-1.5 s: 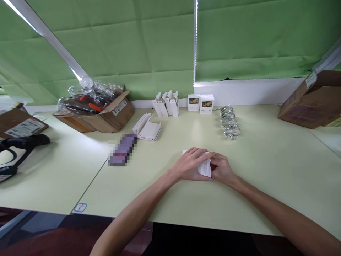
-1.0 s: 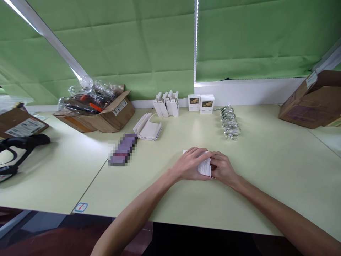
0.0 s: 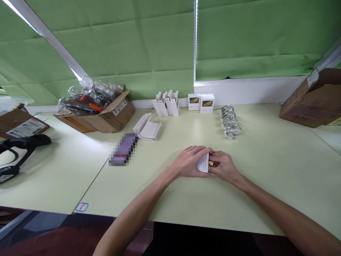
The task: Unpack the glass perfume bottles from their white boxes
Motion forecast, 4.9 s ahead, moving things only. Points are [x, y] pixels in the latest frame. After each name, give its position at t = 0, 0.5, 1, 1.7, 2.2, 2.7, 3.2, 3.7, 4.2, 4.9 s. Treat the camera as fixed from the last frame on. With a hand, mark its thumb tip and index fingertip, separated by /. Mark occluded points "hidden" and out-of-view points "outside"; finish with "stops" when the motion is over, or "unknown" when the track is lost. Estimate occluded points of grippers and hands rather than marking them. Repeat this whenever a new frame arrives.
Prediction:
white perfume box with red flower picture: [198, 161] [200, 160] [199, 161] [198, 161] [198, 160] [196, 159] [194, 158] [186, 155] [187, 151] [175, 150]
round glass perfume bottle: hidden hidden hidden hidden hidden [207, 159] [205, 158] [203, 156] [206, 154] [200, 157]
gold perfume cap: [212, 164] [215, 162] [213, 163] [213, 162] [214, 161] [216, 160] [217, 158] [219, 156] [221, 155] [206, 148]
left hand: [210, 176]/[213, 152] [209, 175]/[211, 150] [208, 177]/[211, 155] [206, 174]/[209, 157] [204, 173]/[207, 156] [203, 172]/[206, 155] [200, 170]/[204, 153] [192, 164]/[196, 150] [189, 160]/[192, 145] [207, 161]/[205, 155]
right hand: [208, 163]/[214, 169] [208, 161]/[211, 167] [207, 163]/[211, 168] [206, 162]/[210, 167] [207, 161]/[211, 167] [209, 160]/[211, 165] [209, 159]/[211, 163] [213, 156]/[219, 163] [214, 155]/[225, 162] [209, 149]/[210, 154]

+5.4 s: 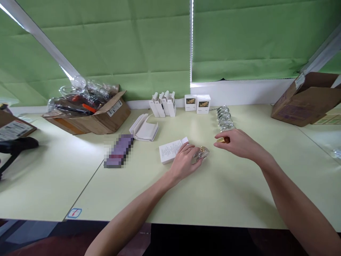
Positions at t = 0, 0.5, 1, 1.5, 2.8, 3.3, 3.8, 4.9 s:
gold perfume cap: [223, 140] [231, 148] [229, 156] stops
left hand: [201, 158]/[202, 151] [201, 157]/[199, 150] [205, 159]/[204, 152] [207, 160]/[207, 154] [208, 160]/[208, 158] [209, 160]/[208, 158] [210, 161]/[208, 158] [210, 161]/[206, 160]
right hand: [216, 142]/[218, 144] [232, 153]/[229, 153] [213, 150]/[211, 144] [208, 152]/[206, 154] [209, 151]/[209, 157] [209, 150]/[209, 158] [210, 152]/[211, 158] [210, 152]/[213, 162]

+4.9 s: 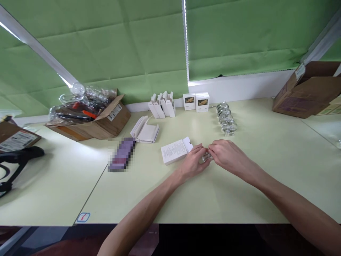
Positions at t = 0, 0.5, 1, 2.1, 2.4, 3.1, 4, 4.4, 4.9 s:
round glass perfume bottle: [205, 156] [206, 156] [209, 155] [211, 153] [209, 152] [234, 135] stops
gold perfume cap: [231, 153] [231, 153] [231, 153] [231, 153] [231, 153] [231, 153] [231, 143] stops
left hand: [212, 159]/[208, 158] [212, 158]/[210, 156] [210, 159]/[210, 151] [209, 159]/[209, 146] [208, 158]/[207, 144] [206, 157]/[208, 148] [205, 158]/[209, 151] [205, 158]/[209, 152] [197, 153]/[200, 144]
right hand: [212, 150]/[216, 160] [212, 148]/[214, 157] [245, 140]/[243, 145] [220, 156]/[217, 149] [213, 151]/[212, 149] [236, 134]/[237, 133] [237, 142]/[231, 143] [232, 153]/[245, 159] [235, 146]/[243, 155]

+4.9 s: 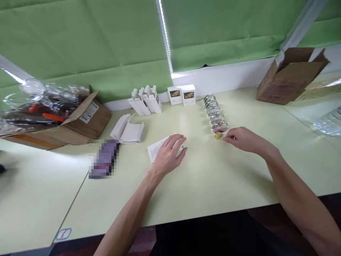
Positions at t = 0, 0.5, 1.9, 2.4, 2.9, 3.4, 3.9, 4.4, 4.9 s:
white perfume box with red flower picture: [161, 149] [181, 147] [176, 162] stops
white cardboard insert: hidden hidden [191, 147] [183, 137] [187, 135] [145, 124] [120, 121] [119, 123] [126, 128]
left hand: [184, 149]/[187, 140] [181, 158]/[178, 134] [178, 144]/[178, 156] [171, 139]/[164, 132] [187, 148]/[182, 134] [145, 136]/[140, 123] [116, 135]/[114, 121] [113, 134]/[114, 124] [123, 138]/[121, 127]
right hand: [222, 138]/[230, 146] [203, 148]/[202, 147] [208, 141]/[205, 149] [201, 146]/[200, 143] [205, 143]/[203, 138] [204, 145]/[201, 139] [204, 147]/[201, 145] [202, 150]/[200, 148] [200, 153]/[198, 152]

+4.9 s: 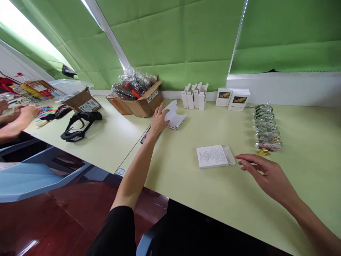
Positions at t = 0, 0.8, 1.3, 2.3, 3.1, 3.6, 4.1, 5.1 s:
white perfume box with red flower picture: [212, 156] [220, 151] [207, 125] [206, 102] [203, 98] stops
white perfume box with yellow flower picture: [239, 100] [239, 100] [239, 100] [239, 100] [239, 100] [241, 98] [239, 101] [231, 147]
left hand: [169, 122]/[170, 112] [215, 167]/[219, 143] [207, 128]/[207, 126] [209, 112]/[202, 113] [211, 106]/[201, 110] [239, 106]/[240, 90] [235, 106]/[239, 98] [228, 153]/[228, 133]
right hand: [241, 161]/[236, 159] [246, 159]/[237, 157] [247, 161]/[238, 161] [242, 163]/[234, 164] [242, 165]/[236, 170] [246, 161]/[241, 166] [249, 158]/[244, 164] [239, 155]/[233, 142]

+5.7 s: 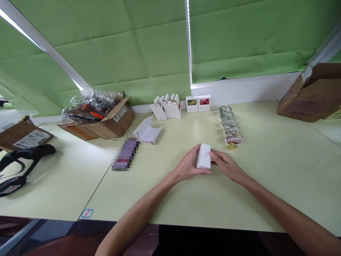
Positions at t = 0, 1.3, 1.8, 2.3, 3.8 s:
left hand: [214, 175]/[207, 145] [208, 163]/[204, 143] [206, 165]/[201, 144] [207, 164]/[205, 147] [205, 167]/[200, 144]
right hand: [209, 151]/[199, 151] [208, 157]/[201, 153] [207, 155]/[200, 146] [208, 160]/[200, 154] [209, 155]/[204, 153]

